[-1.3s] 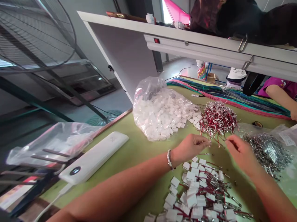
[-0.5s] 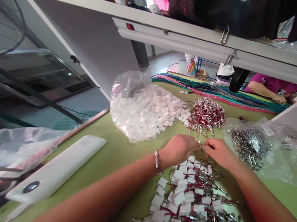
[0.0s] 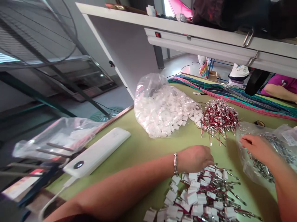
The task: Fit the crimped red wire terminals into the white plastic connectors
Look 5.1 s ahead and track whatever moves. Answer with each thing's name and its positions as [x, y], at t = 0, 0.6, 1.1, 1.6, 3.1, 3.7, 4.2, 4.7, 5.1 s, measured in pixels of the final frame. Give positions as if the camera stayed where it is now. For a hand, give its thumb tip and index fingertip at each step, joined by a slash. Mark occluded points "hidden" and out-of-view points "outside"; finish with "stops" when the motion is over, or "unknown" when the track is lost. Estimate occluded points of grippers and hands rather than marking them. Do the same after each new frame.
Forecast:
red wire with crimped terminals: hidden [215, 140] [210, 139] [202, 130] [210, 144] [210, 151] [217, 144] [215, 141] [217, 140]
left hand: [212, 162]/[209, 167] [212, 149]/[213, 154] [212, 139]/[212, 141] [202, 130]/[202, 136] [211, 145]/[208, 152] [206, 151]/[204, 154] [207, 142]/[209, 144] [184, 123]/[182, 123] [181, 124]/[181, 126]
right hand: [238, 140]/[240, 146] [215, 143]/[216, 149] [209, 149]/[207, 152] [252, 136]/[250, 138] [215, 145]/[213, 147] [213, 151]/[213, 158] [222, 146]/[221, 148] [218, 144]/[215, 144] [221, 142]/[217, 143]

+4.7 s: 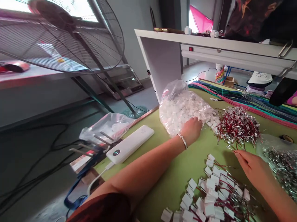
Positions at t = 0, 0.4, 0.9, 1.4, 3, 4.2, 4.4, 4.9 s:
red wire with crimped terminals: [233, 151] [235, 151] [230, 155] [233, 156] [231, 166] hidden hidden hidden
white plastic connector: hidden hidden [224, 147] [226, 152] [224, 167] hidden hidden hidden
left hand: [201, 127]/[199, 128] [199, 128]/[198, 130] [224, 145]/[226, 144] [228, 150]/[226, 151] [229, 164]/[229, 166] [233, 153]/[233, 156] [233, 151]/[231, 155] [235, 157]/[233, 163]
right hand: [237, 154]/[233, 154] [240, 153]/[235, 154] [233, 157]/[230, 163] [235, 157]/[235, 166] [287, 150]/[287, 158] [234, 159]/[235, 164] [231, 160]/[231, 165] [237, 154]/[234, 146]

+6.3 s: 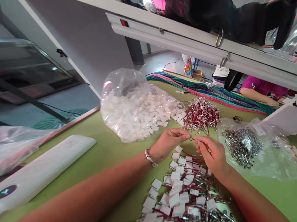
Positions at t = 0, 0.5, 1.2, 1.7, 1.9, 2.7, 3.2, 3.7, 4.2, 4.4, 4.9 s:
red wire with crimped terminals: [194, 139] [193, 140] [195, 143] [189, 137] [189, 135] [190, 141] [190, 145] [194, 136] [193, 145] stops
red wire with crimped terminals: hidden hidden hidden hidden hidden hidden hidden hidden hidden [183, 131] [191, 137]
left hand: [190, 136]/[190, 138] [191, 138]/[189, 141] [197, 147]/[197, 152] [190, 137]/[188, 142] [191, 135]/[189, 142] [193, 139]/[193, 147] [192, 145]/[193, 152] [184, 132]/[185, 138] [186, 131]/[186, 138] [185, 128]/[181, 138] [191, 139]/[191, 145]
right hand: [200, 145]/[194, 140] [200, 150]/[190, 142] [197, 145]/[194, 146] [227, 134]/[226, 137] [225, 136]/[225, 137] [197, 143]/[195, 145] [195, 146]/[198, 153] [205, 139]/[206, 143] [221, 137]/[220, 140] [229, 142]/[230, 144] [219, 133]/[218, 135]

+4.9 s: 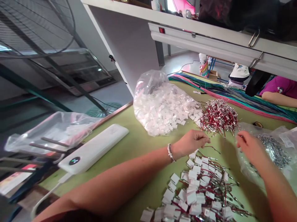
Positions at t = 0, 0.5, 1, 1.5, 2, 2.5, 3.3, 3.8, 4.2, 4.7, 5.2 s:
red wire with crimped terminals: [207, 138] [211, 142] [212, 147] [212, 148] [209, 147] [209, 147] [209, 147] [209, 147] [209, 147] hidden hidden
red wire with crimped terminals: hidden hidden hidden hidden hidden hidden hidden [216, 119] [220, 128] [228, 138] [229, 138]
left hand: [209, 140]/[209, 146] [209, 145]/[206, 151] [208, 147]/[206, 152] [208, 144]/[209, 146] [195, 133]/[200, 136] [190, 129]/[194, 131] [204, 120]/[202, 122] [215, 120]/[214, 122] [221, 128]/[218, 131] [231, 140]/[227, 143] [228, 140]/[225, 143]
right hand: [238, 138]/[236, 140] [217, 145]/[213, 146] [215, 150]/[213, 155] [215, 151]/[215, 158] [232, 145]/[230, 148] [241, 141]/[240, 144] [267, 140]/[262, 142] [246, 144]/[245, 147] [244, 139]/[244, 141] [230, 142]/[228, 144] [232, 141]/[229, 145]

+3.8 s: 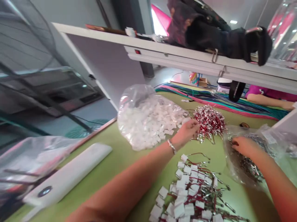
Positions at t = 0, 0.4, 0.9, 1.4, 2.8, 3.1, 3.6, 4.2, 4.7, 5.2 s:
red wire with crimped terminals: [199, 125] [204, 133] [211, 142] [212, 142] [197, 153] [202, 153] hidden hidden hidden hidden
red wire with crimped terminals: hidden hidden hidden hidden [208, 134] [212, 138] [209, 140] [211, 145] [211, 142] [212, 145]
left hand: [200, 126]/[199, 128] [206, 133]/[203, 136] [214, 144]/[212, 147] [212, 144]/[211, 147] [207, 135]/[206, 140] [209, 138]/[206, 145] [210, 141]/[205, 148] [212, 145]/[211, 151] [211, 142]/[211, 147] [209, 144]/[209, 149]
right hand: [233, 145]/[234, 148] [231, 140]/[231, 142] [215, 145]/[213, 148] [216, 144]/[215, 148] [209, 151]/[207, 153] [238, 139]/[236, 143] [236, 143]/[237, 147] [215, 148]/[216, 154] [217, 144]/[213, 145] [215, 147]/[213, 152]

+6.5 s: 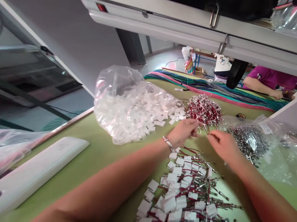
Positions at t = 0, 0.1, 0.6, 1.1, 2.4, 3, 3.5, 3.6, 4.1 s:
red wire with crimped terminals: [197, 122] [199, 119] [202, 128] [208, 133] [197, 149] hidden hidden hidden hidden
red wire with crimped terminals: hidden hidden hidden hidden [210, 130] [208, 132] [213, 136] [212, 132] hidden
left hand: [200, 123]/[203, 128] [198, 119]/[201, 125] [201, 128]/[202, 133] [208, 135]/[207, 141] [202, 146]/[191, 149] [208, 129]/[207, 134] [201, 143]/[215, 132] [202, 138]/[210, 132] [198, 122]/[198, 126]
right hand: [212, 136]/[210, 139] [224, 135]/[219, 136] [228, 135]/[227, 137] [214, 135]/[212, 136] [213, 135]/[212, 137] [210, 139]/[210, 143] [211, 136]/[209, 141] [218, 131]/[215, 136] [234, 134]/[234, 138]

